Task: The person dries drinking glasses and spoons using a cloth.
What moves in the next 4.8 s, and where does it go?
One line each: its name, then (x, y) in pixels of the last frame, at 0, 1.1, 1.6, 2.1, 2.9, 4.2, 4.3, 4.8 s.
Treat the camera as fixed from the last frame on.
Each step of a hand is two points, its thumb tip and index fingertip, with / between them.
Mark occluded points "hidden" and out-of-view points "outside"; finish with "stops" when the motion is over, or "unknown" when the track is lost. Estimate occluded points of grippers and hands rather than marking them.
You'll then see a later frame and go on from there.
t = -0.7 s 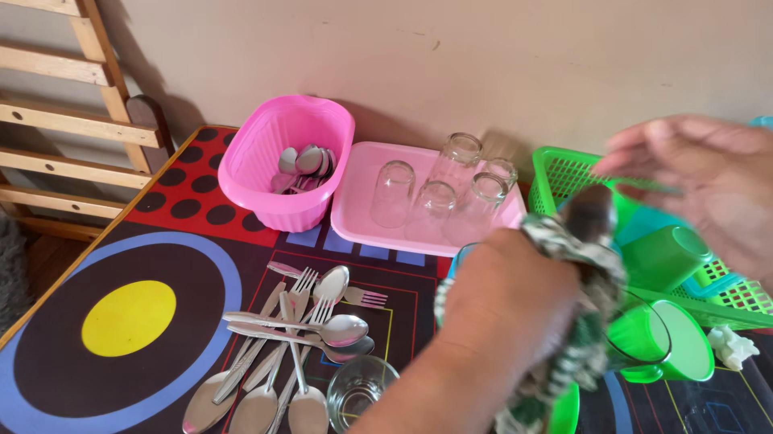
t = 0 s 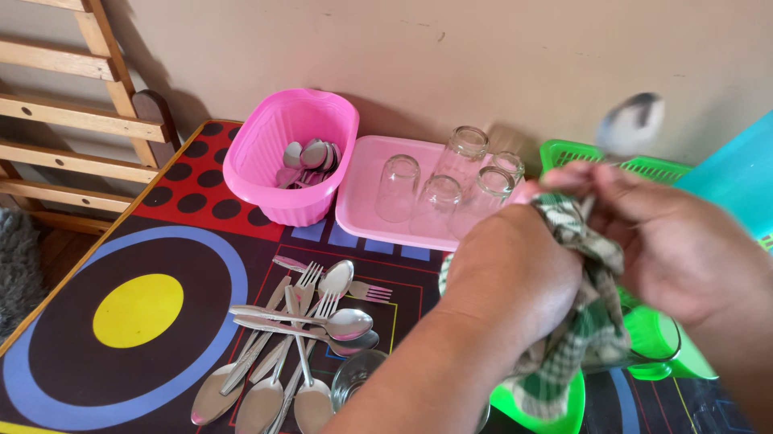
green and white checked cloth: (582, 301) (521, 156) (536, 184) (507, 152) (497, 164) (510, 172) (524, 179) (511, 203)
metal spoon: (595, 187) (551, 199) (559, 194) (547, 214) (543, 218) (571, 201) (554, 209) (567, 209)
left hand: (552, 244)/(544, 230) (503, 142)/(509, 120) (533, 157)/(534, 151) (506, 130)/(509, 118) (498, 134)/(498, 125) (507, 133)/(503, 122) (517, 148)/(512, 133) (520, 168)/(501, 162)
right hand: (615, 166)/(573, 174) (583, 234)/(565, 262) (586, 232)/(575, 271) (586, 245)/(565, 273) (583, 246)/(549, 266) (604, 221)/(571, 237) (590, 232)/(563, 250) (600, 223)/(587, 250)

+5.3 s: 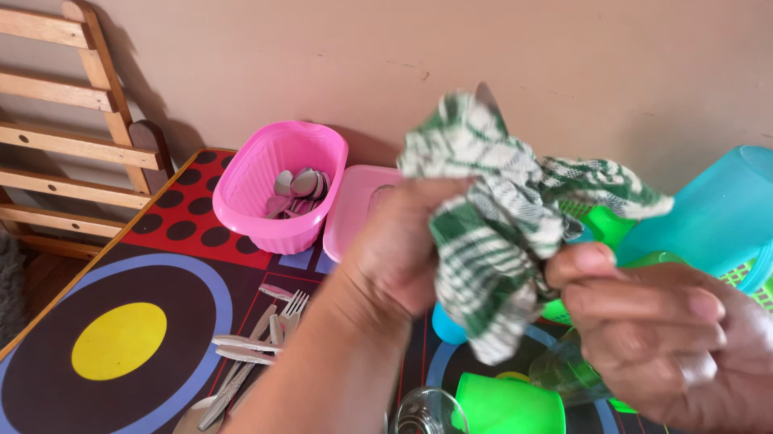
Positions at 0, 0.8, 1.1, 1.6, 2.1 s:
green and white checked cloth: (495, 217) (531, 169) (542, 211) (534, 229) (606, 350)
metal spoon: (531, 211) (552, 205) (554, 213) (538, 216) (601, 240)
left hand: (466, 165)/(511, 168) (492, 150)/(495, 138) (529, 178)/(513, 160) (518, 203)/(529, 199) (563, 301)/(549, 300)
right hand: (605, 276)/(608, 259) (577, 252)/(555, 272) (579, 252)/(559, 273) (550, 271)/(523, 281) (617, 164)/(597, 174)

